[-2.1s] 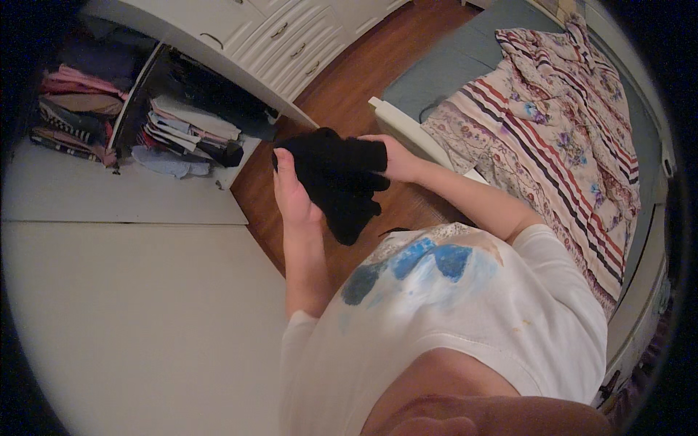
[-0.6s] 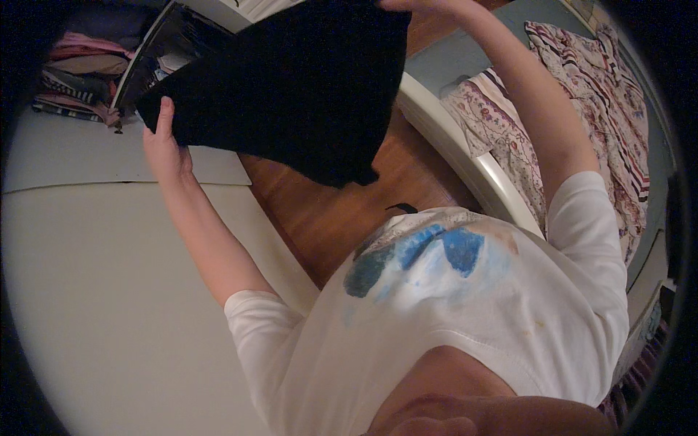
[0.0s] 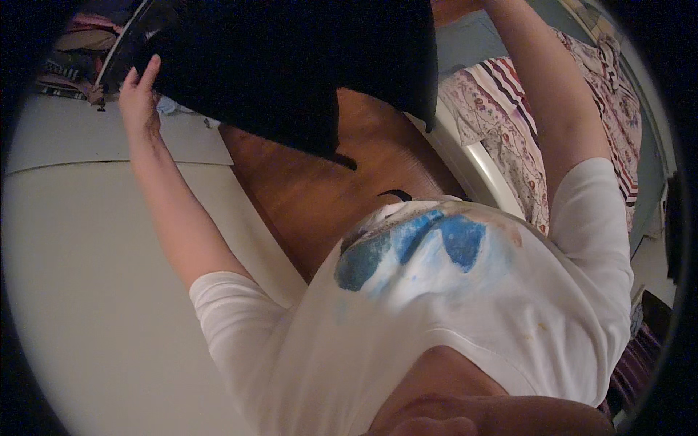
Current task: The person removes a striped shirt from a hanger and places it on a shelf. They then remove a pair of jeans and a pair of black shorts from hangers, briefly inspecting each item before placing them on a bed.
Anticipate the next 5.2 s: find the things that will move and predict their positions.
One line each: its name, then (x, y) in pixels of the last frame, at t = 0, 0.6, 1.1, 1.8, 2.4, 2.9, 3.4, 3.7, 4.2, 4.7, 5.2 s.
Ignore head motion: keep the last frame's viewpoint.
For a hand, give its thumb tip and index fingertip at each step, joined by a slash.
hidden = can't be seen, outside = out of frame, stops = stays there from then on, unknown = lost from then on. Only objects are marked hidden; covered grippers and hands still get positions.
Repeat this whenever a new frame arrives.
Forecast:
black shorts: (294, 60) (286, 61) (293, 70) (293, 69) (335, 64) (431, 53) (533, 103) (516, 161) (519, 146) (541, 173) (518, 177)
white wire hanger: hidden hidden hidden hidden hidden hidden hidden hidden (606, 159) (587, 155) (576, 155)
left hand: (157, 55)/(138, 67) (149, 55)/(139, 55) (162, 71)/(145, 73) (159, 75)/(147, 77) (168, 53)/(170, 66) (288, 17)/(280, 3) (418, 16)/(409, 4) (463, 97)/(463, 98) (503, 103)/(499, 101) (536, 180)/(525, 170) (508, 196)/(497, 185)
right hand: outside outside outside outside outside outside (588, 149)/(598, 142) (532, 214)/(540, 214) (534, 209)/(533, 209) (553, 163)/(555, 166) (538, 171)/(538, 181)

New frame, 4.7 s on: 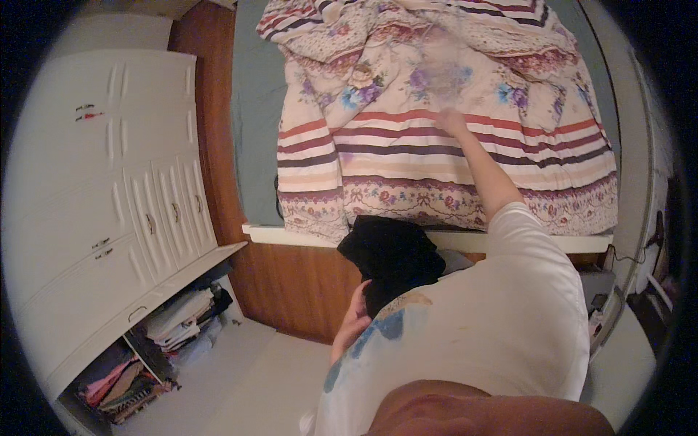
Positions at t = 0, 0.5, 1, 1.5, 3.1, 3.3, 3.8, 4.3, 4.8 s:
black shorts: (393, 257) (390, 256) (376, 268) (298, 314) (272, 397) (256, 386) (244, 376) (239, 365) (215, 378)
white wire hanger: (445, 74) (435, 99) (437, 123) (396, 178) (277, 423) (260, 421) (214, 396) (199, 387) (186, 401)
left hand: (374, 311)/(373, 280) (382, 311)/(376, 293) (339, 302)/(350, 293) (255, 351)/(257, 331) (298, 380)/(291, 385) (309, 366)/(304, 368) (272, 379)/(264, 376) (240, 386)/(237, 387) (206, 396)/(206, 394)
right hand: (433, 118)/(439, 113) (429, 147)/(442, 149) (440, 164)/(450, 165) (422, 195)/(430, 200) (269, 407)/(284, 404) (244, 411)/(257, 410) (189, 374)/(198, 372) (194, 364)/(203, 360) (168, 366)/(173, 359)

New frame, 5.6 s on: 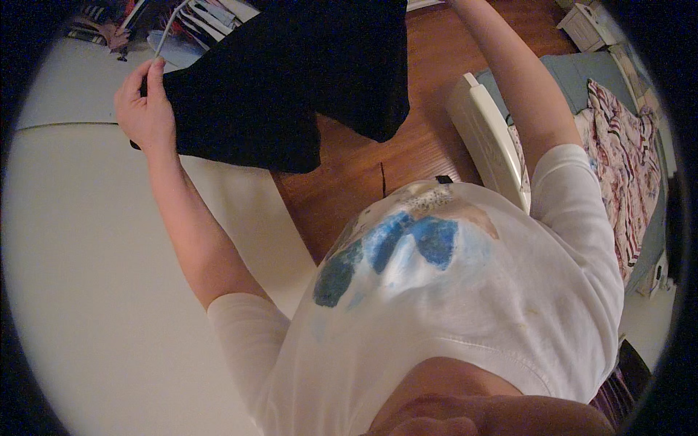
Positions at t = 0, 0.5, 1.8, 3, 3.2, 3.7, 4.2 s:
black shorts: (294, 82) (290, 92) (278, 64) (284, 26) (291, 12) outside outside
white wire hanger: (180, 13) (227, 35) outside outside outside outside outside
left hand: (158, 61)/(154, 63) (175, 107)/(148, 105) (252, 150)/(253, 152) (259, 90)/(258, 91) (264, 77)/(263, 77) (261, 46)/(261, 42) outside
right hand: outside (348, 10)/outside (341, 8)/(344, 19) outside outside outside outside

